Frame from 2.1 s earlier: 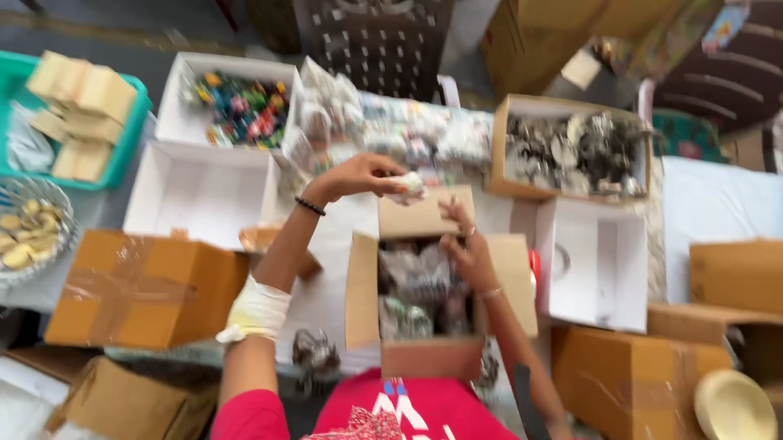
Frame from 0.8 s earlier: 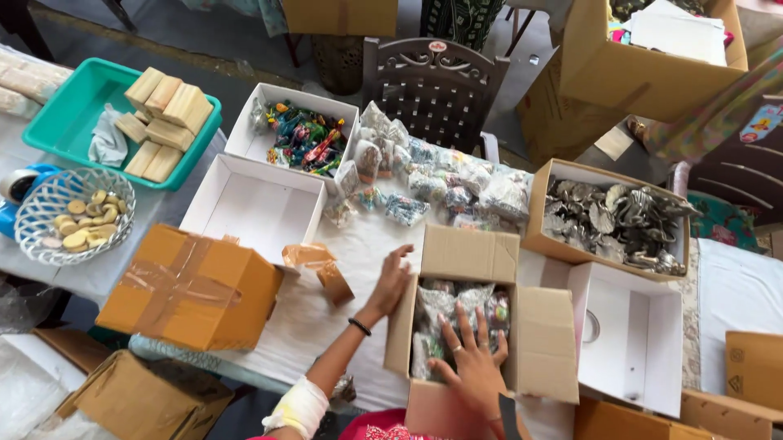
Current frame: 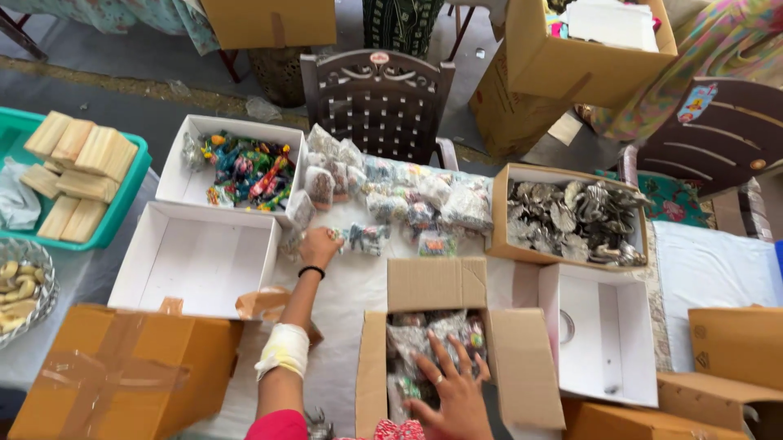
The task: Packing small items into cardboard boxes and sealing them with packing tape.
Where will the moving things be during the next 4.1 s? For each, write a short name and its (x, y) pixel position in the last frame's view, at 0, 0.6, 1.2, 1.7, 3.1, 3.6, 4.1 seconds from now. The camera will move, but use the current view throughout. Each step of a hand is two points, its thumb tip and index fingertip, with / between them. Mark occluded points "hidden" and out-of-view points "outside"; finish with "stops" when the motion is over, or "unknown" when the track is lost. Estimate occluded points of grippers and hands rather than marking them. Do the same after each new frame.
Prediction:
small blue plastic-wrapped figurine: (334, 236) (462, 346) (502, 356) (390, 329) (342, 221) stops
left hand: (343, 240)/(329, 238) (459, 361)/(464, 330) (441, 396)/(437, 337) (403, 349)/(399, 306) (398, 351)/(375, 301) (405, 360)/(377, 314) (410, 320)/(389, 288)
right hand: (405, 404)/(412, 355) (475, 363)/(480, 337) (525, 371)/(525, 356) (422, 350)/(416, 339) (466, 360)/(473, 339) (554, 390)/(566, 349) outside/(437, 427)

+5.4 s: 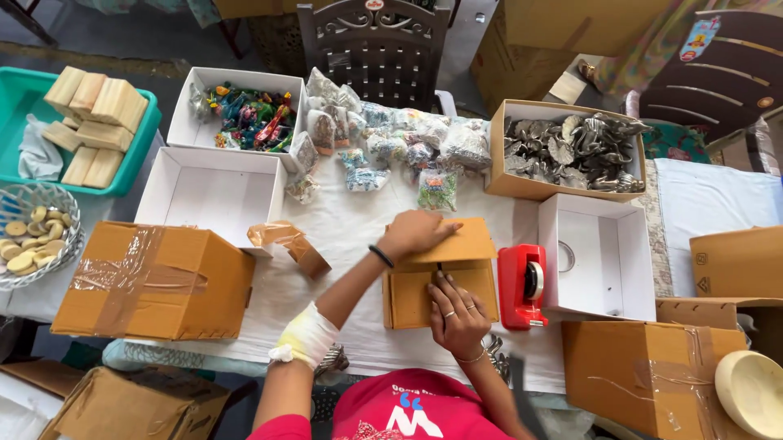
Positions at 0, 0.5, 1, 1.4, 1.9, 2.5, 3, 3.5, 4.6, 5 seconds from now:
small brown cardboard box: (438, 276) (443, 273) (453, 261) (451, 258) (441, 264) (436, 252) stops
brown packing tape roll: (310, 259) (310, 259) (310, 259) (310, 259) (306, 255) (453, 193) (470, 239) (458, 228) (457, 230) (456, 241)
left hand: (459, 228)/(440, 231) (451, 217)/(433, 227) (426, 245)/(396, 235) (396, 263)/(396, 247) (318, 251)/(313, 260) (442, 194)/(454, 187) (469, 246)/(476, 239) (455, 235)/(464, 221) (457, 232)/(464, 229) (456, 243)/(461, 241)
right hand: (439, 299)/(433, 282) (450, 297)/(442, 281) (485, 234)/(516, 210) (416, 237)/(428, 205) (412, 237)/(427, 204) (508, 200)/(507, 175) (502, 138)/(492, 126) (510, 139)/(489, 127) (522, 46)/outside (502, 114)/(513, 87)

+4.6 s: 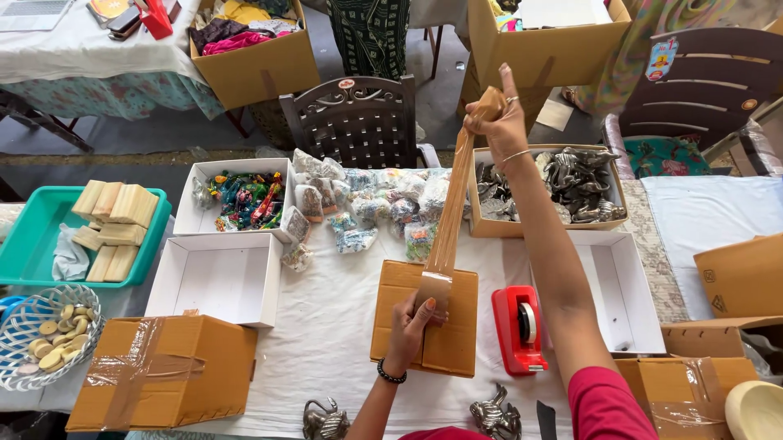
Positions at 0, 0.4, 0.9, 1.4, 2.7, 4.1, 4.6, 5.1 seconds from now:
brown packing tape roll: (432, 297) (432, 306) (433, 293) (430, 289) (500, 342) (581, 401) (573, 409) (559, 425)
left hand: (430, 301)/(441, 294) (430, 311)/(439, 306) (430, 306)/(438, 307) (423, 303)/(430, 304) (502, 355)/(502, 342) (573, 379)/(581, 394) (570, 379)/(580, 395) (553, 402)/(560, 418)
right hand: (466, 118)/(505, 66) (472, 169)/(480, 143) (503, 217)/(504, 211) (457, 262)/(468, 245) (512, 242)/(526, 207) (565, 349)/(562, 315) (563, 354)/(552, 315) (563, 350)/(562, 311)

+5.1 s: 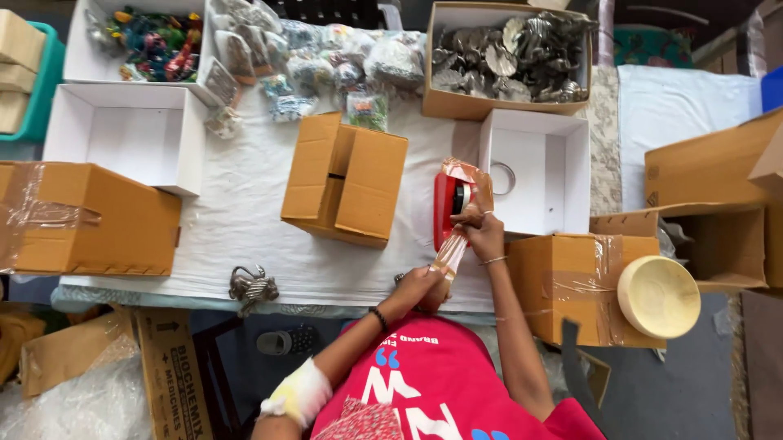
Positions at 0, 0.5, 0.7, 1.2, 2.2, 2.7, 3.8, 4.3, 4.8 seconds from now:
brown packing tape roll: (437, 282) (384, 260) (310, 240) (281, 249) (310, 256) (316, 260) (316, 257) (311, 261) (315, 271)
left hand: (442, 266)/(447, 281) (385, 266)/(395, 260) (295, 259)/(314, 245) (256, 247)/(280, 248) (307, 240)/(314, 254) (310, 250)/(318, 264) (307, 247)/(319, 261) (301, 268)/(315, 274) (315, 273)/(322, 283)
right hand: (465, 224)/(469, 185) (434, 173)/(467, 104) (417, 92)/(419, 31) (327, 66)/(348, 26) (336, 113)/(353, 79) (321, 89)/(334, 60) (338, 102)/(346, 94) (317, 103)/(333, 104) (283, 246)/(312, 196)

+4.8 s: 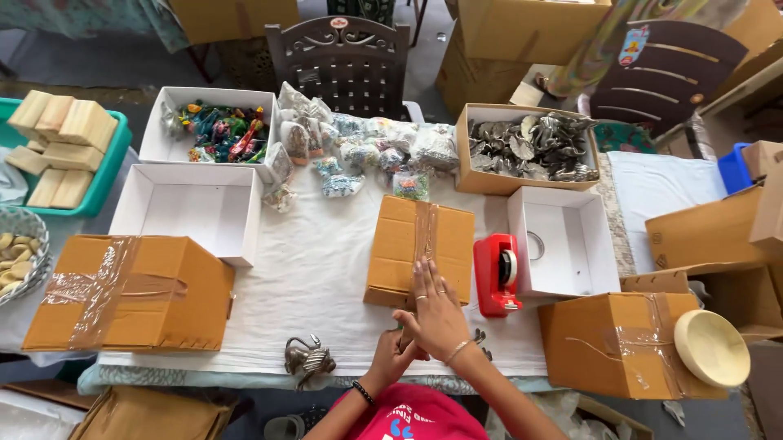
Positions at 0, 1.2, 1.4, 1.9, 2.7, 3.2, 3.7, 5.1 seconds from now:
brown packing tape roll: (409, 336) (423, 332) (423, 332) (423, 332) (423, 332) (414, 328) (423, 332) (389, 373)
left hand: (422, 336)/(424, 348) (432, 218)/(409, 197) (432, 215)/(413, 204) (435, 209)/(422, 206) (431, 252)/(408, 204) (409, 304)/(385, 308) (420, 308)/(429, 335) (402, 364)/(390, 361)
right hand: (394, 310)/(418, 262) (438, 217)/(424, 197) (443, 234)/(428, 201) (435, 218)/(430, 195) (431, 244)/(436, 202) (437, 309)/(453, 276) (441, 317)/(434, 310) (398, 342)/(396, 349)

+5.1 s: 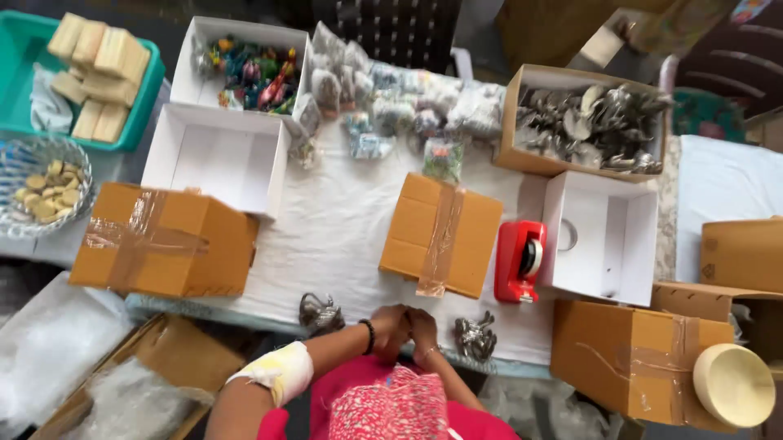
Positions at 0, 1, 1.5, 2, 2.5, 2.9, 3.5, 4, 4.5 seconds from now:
brown packing tape roll: (394, 339) (342, 294) (373, 295) (421, 309) (416, 314) (412, 309) (419, 301) (415, 311) (413, 316)
left hand: (406, 338)/(395, 331) (336, 285)/(353, 292) (379, 313)/(384, 308) (436, 338)/(437, 329) (428, 339)/(422, 335) (420, 306)/(422, 316) (423, 300)/(428, 306) (408, 280)/(426, 305) (414, 287)/(420, 310)
right hand: (408, 309)/(405, 315) (430, 292)/(403, 276) (397, 315)/(408, 276) (439, 260)/(460, 254) (468, 154)/(492, 143) (450, 163)/(472, 144) (437, 325)/(423, 309) (427, 297)/(437, 282) (427, 293)/(420, 300)

